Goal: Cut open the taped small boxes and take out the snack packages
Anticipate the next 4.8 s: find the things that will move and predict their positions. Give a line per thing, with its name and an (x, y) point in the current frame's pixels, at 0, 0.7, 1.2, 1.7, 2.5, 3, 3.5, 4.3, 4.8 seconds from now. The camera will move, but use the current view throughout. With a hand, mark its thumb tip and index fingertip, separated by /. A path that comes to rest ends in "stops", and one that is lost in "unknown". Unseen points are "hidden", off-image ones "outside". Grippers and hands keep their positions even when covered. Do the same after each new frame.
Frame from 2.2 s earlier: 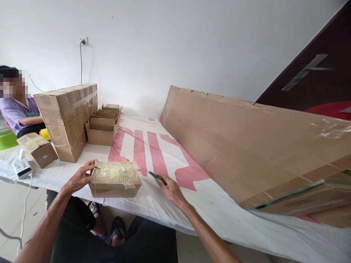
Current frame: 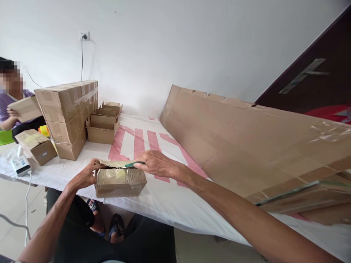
green utility knife: (133, 165) (158, 183) (159, 185) stops
left hand: (101, 180)/(109, 171) (103, 190)/(105, 158) (105, 189)/(104, 157) (105, 156)/(98, 160) (108, 155)/(103, 158) (108, 153)/(107, 150) (106, 152)/(109, 153) (111, 149)/(114, 151) (114, 149)/(112, 154)
right hand: (135, 164)/(140, 171) (158, 184)/(156, 183) (133, 164)/(135, 152) (127, 154)/(133, 157) (117, 151)/(115, 154) (117, 151)/(116, 154) (126, 153)/(124, 154) (130, 149)/(132, 152) (130, 148)/(130, 152)

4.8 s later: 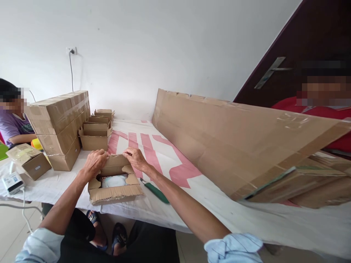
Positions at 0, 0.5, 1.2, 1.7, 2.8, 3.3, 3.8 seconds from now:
left hand: (107, 157)/(106, 161) (107, 172)/(110, 171) (102, 183)/(94, 183) (107, 198)/(101, 183) (108, 204)/(99, 199) (107, 201)/(97, 200) (105, 199)/(97, 200)
right hand: (123, 154)/(123, 158) (123, 171)/(125, 154) (127, 175)/(127, 179) (138, 173)/(134, 176) (124, 190)/(117, 185) (121, 192)/(113, 180) (122, 191)/(113, 181)

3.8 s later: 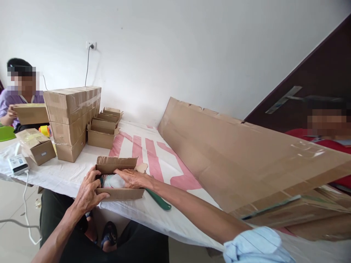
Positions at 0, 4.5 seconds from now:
small taped cardboard box: (120, 181) (133, 177)
pink and white snack package: (114, 181) (116, 140)
right hand: (123, 187)/(115, 177) (129, 138)/(122, 137)

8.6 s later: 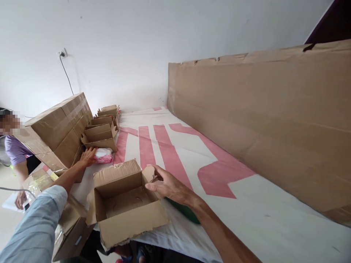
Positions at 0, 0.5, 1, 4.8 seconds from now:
small taped cardboard box: (126, 203) (135, 168) stops
pink and white snack package: (102, 156) (96, 166) stops
left hand: (98, 162)/(99, 151) (75, 187)/(77, 170) (76, 191)/(77, 186) (35, 181)/(34, 181)
right hand: (146, 184)/(145, 172) (157, 164)/(162, 167) (121, 184)/(122, 175) unknown

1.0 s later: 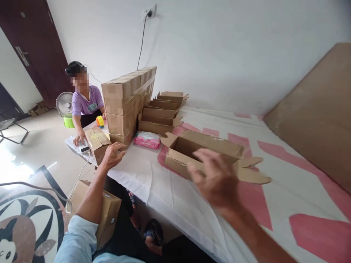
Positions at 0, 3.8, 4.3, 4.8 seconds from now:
small taped cardboard box: (96, 210) hidden (169, 175) (180, 182)
small taped cardboard box: (99, 142) (99, 142) (109, 152) (125, 164)
left hand: (124, 151)/(127, 147) (88, 129)/(86, 129) (97, 140)/(93, 144) (110, 151)/(105, 157)

